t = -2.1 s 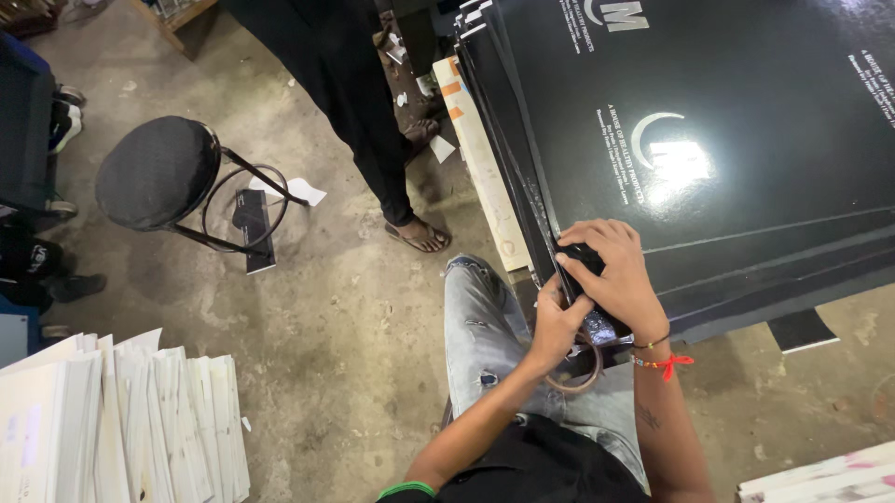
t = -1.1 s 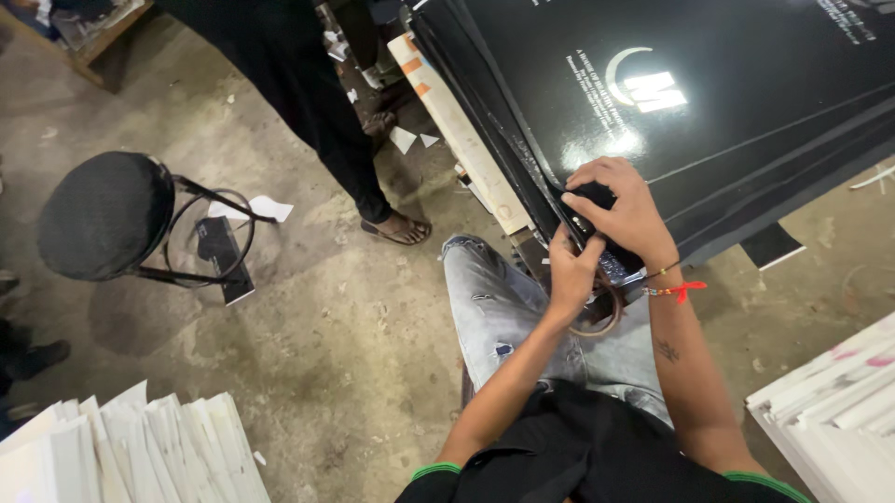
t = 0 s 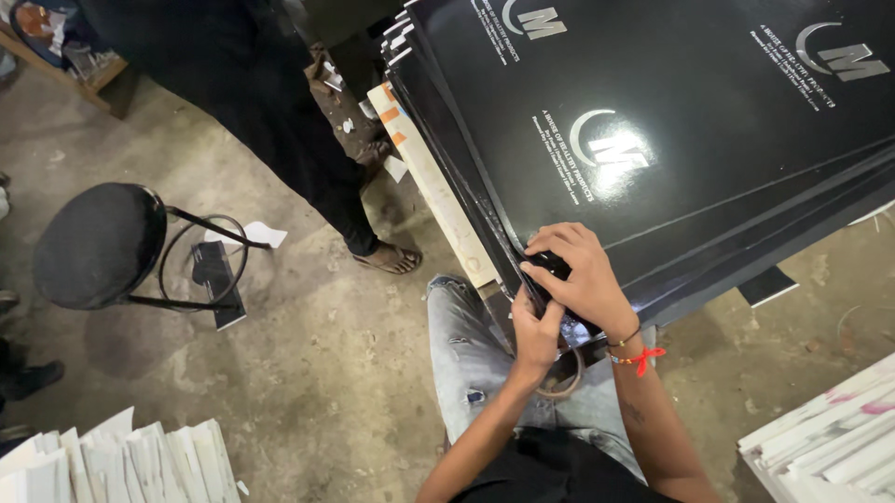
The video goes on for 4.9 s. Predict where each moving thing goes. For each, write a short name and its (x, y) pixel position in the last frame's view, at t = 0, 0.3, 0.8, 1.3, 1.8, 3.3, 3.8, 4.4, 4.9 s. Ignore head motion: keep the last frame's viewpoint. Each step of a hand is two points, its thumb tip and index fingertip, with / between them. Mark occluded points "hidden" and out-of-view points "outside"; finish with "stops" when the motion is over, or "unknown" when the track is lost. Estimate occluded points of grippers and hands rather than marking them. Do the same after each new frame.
glossy black printed sheet: (664, 91) (668, 95) (653, 92) (640, 97) (640, 97) hidden hidden hidden hidden
glossy black printed sheet: hidden hidden hidden (666, 215) (666, 215) (634, 170) (634, 162) (634, 162) hidden
glossy black printed sheet: hidden hidden hidden hidden hidden hidden (697, 238) (697, 238) (659, 173)
right hand: (527, 268)/(532, 253) (527, 266)/(532, 251) (526, 266)/(532, 252) (536, 256)/(538, 248) (571, 287)/(583, 252) (568, 248)/(556, 244) (577, 307)/(589, 274) (595, 290)/(599, 277) (590, 296)/(588, 279)

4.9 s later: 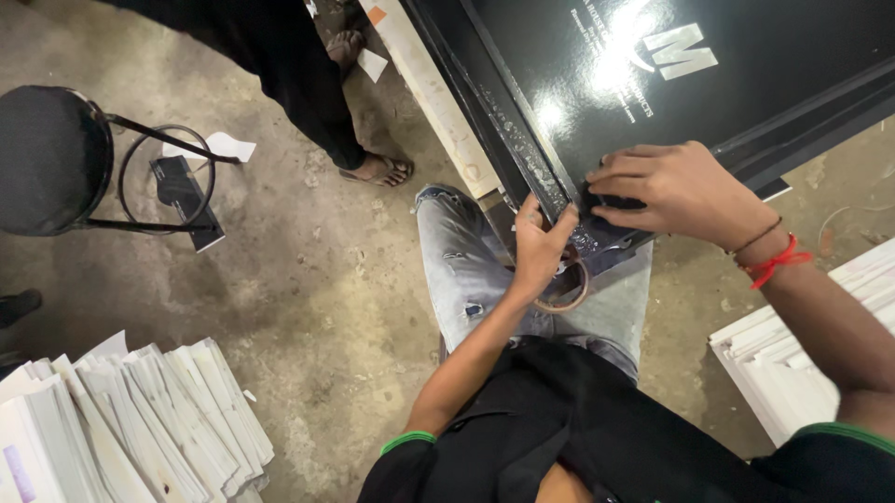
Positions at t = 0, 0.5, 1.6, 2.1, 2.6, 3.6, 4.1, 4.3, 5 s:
brown tape roll: (561, 284) (561, 284) (561, 284) (561, 284) (561, 284) (561, 284) (561, 284) (561, 284) (596, 292)
glossy black printed sheet: (699, 56) (697, 56) (685, 45) (685, 22) hidden hidden hidden hidden hidden
glossy black printed sheet: hidden hidden hidden (699, 108) (687, 60) (668, 45) outside stops
left hand: (574, 207)/(568, 197) (571, 204)/(568, 193) (562, 192)/(567, 191) (582, 196)/(573, 183) (586, 186)/(575, 198) (576, 216)/(568, 187) (585, 216)/(576, 190) (581, 216)/(571, 194) (575, 218)/(564, 198)
right hand: (603, 211)/(601, 193) (594, 201)/(589, 178) (567, 182)/(566, 170) (605, 204)/(610, 171) (600, 205)/(599, 163) (539, 176)/(526, 152) (591, 300)/(600, 299) (525, 356)/(515, 350) (622, 316)/(603, 292)

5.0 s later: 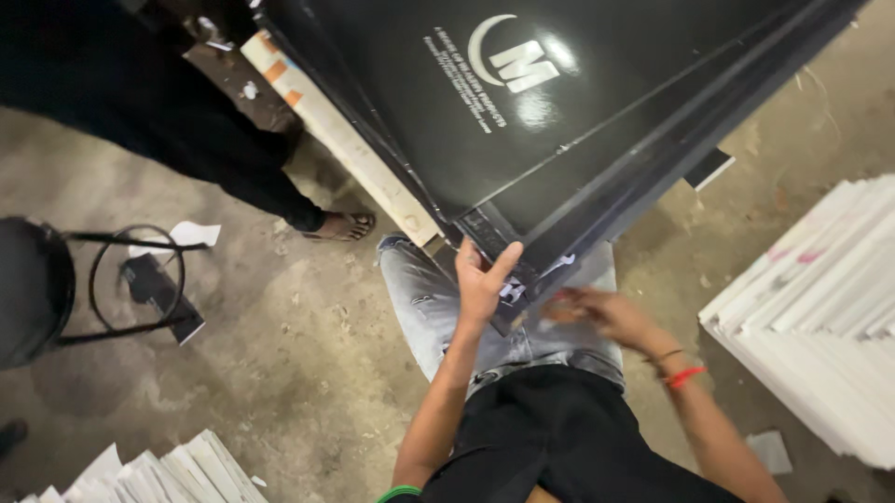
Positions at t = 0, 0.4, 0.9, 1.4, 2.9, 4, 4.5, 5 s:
brown tape roll: (565, 306) (850, 151) (803, 53) (775, 64) stops
glossy black printed sheet: (580, 170) (580, 170) (580, 170) (580, 170) (610, 83) (566, 57) (543, 55) (567, 12)
right hand: (598, 322)/(574, 303) (834, 199)/(834, 188) (777, 96)/(771, 74) (598, 184)/(591, 170) (529, 224)/(537, 201) (528, 175)/(508, 160) (473, 217)/(454, 198) (510, 214)/(508, 202)

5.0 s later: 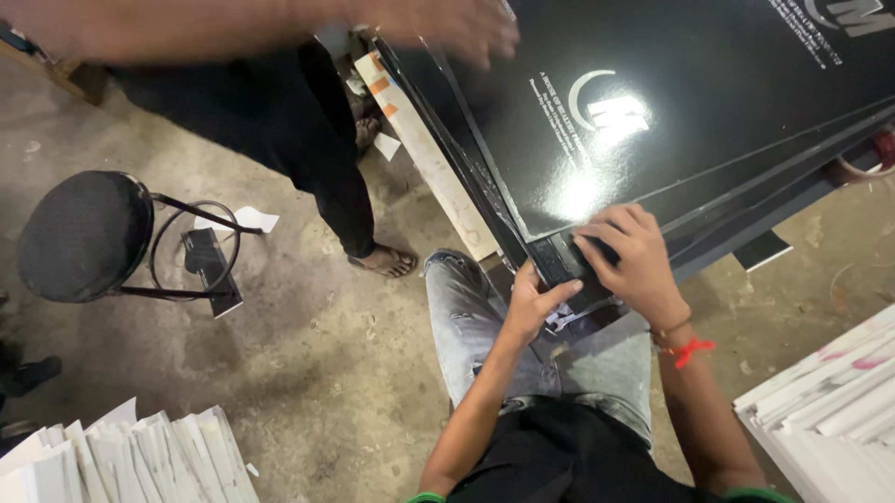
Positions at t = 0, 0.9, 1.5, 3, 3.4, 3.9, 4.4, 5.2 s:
glossy black printed sheet: (685, 200) (687, 87) (678, 92) (631, 46) (631, 46) hidden hidden hidden
glossy black printed sheet: hidden hidden hidden (641, 159) (677, 108) (677, 56) (660, 58) (650, 45)
left hand: (577, 287)/(568, 256) (576, 285)/(569, 255) (575, 272)/(567, 255) (577, 251)/(565, 244) (572, 253)/(564, 242) (571, 251)/(562, 254) (569, 262)/(557, 245) (581, 252)/(571, 242)
right hand: (579, 242)/(579, 230) (586, 245)/(588, 237) (592, 232)/(598, 240) (598, 231)/(599, 221) (590, 242)/(594, 230) (610, 180)/(609, 182) (547, 233)/(544, 224) (598, 246)/(597, 228)

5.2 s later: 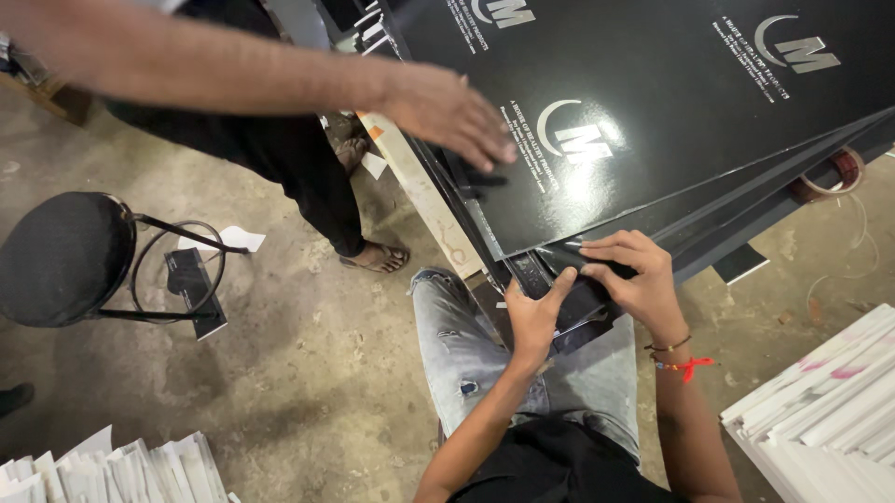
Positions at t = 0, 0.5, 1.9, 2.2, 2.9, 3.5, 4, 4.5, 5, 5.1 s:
glossy black printed sheet: (671, 210) (656, 187) (628, 92) (622, 79) (622, 79) hidden hidden hidden hidden hidden
glossy black printed sheet: hidden hidden (664, 212) (660, 202) (663, 189) (662, 111) (658, 110) (645, 110) (637, 127) (637, 127)
left hand: (569, 272)/(560, 262) (562, 269)/(555, 262) (563, 280)/(552, 262) (567, 275)/(555, 263) (557, 266)/(555, 268) (548, 256)/(569, 257) (549, 257)/(557, 261) (553, 273)/(556, 255) (564, 263)/(557, 255) (564, 263)/(553, 253)
right hand: (587, 267)/(585, 249) (586, 257)/(586, 246) (522, 251)/(513, 238) (579, 259)/(575, 244) (597, 241)/(597, 235) (593, 246)/(594, 232) (603, 238)/(605, 227) (536, 246)/(519, 224) (588, 265)/(590, 244) (584, 281)/(590, 247)

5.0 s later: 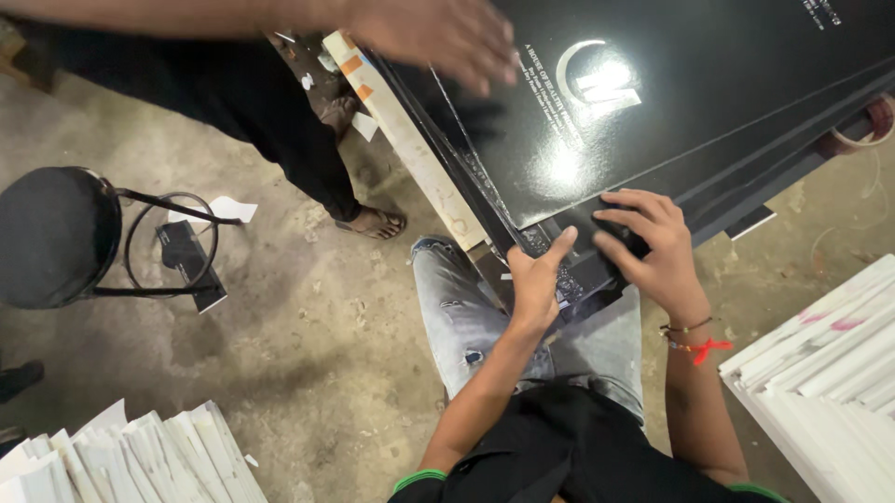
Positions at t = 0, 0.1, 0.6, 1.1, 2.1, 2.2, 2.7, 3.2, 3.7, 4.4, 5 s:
glossy black printed sheet: (699, 163) (699, 163) (684, 137) (644, 71) (620, 57) (625, 76) (654, 70) (654, 70) hidden hidden hidden
glossy black printed sheet: hidden hidden hidden hidden hidden hidden (697, 171) (694, 149) (674, 133) (636, 98) (608, 98)
glossy black printed sheet: hidden hidden hidden hidden hidden hidden hidden hidden hidden (707, 159) (678, 155)
left hand: (572, 231)/(565, 222) (573, 232)/(560, 220) (565, 230)/(563, 227) (571, 243)/(570, 236) (576, 238)/(575, 229) (579, 234)/(575, 223) (570, 226)/(561, 226) (555, 232)/(557, 233) (550, 233)/(549, 231) (549, 241)/(552, 234) (552, 242)/(555, 237)
right hand: (599, 233)/(601, 210) (595, 251)/(602, 213) (629, 195)/(632, 201) (605, 217)/(597, 205) (536, 216)/(521, 203) (564, 215)/(546, 207) (595, 247)/(597, 204) (615, 215)/(623, 205) (608, 177)/(599, 172) (587, 195)/(585, 190) (583, 229)/(578, 216)

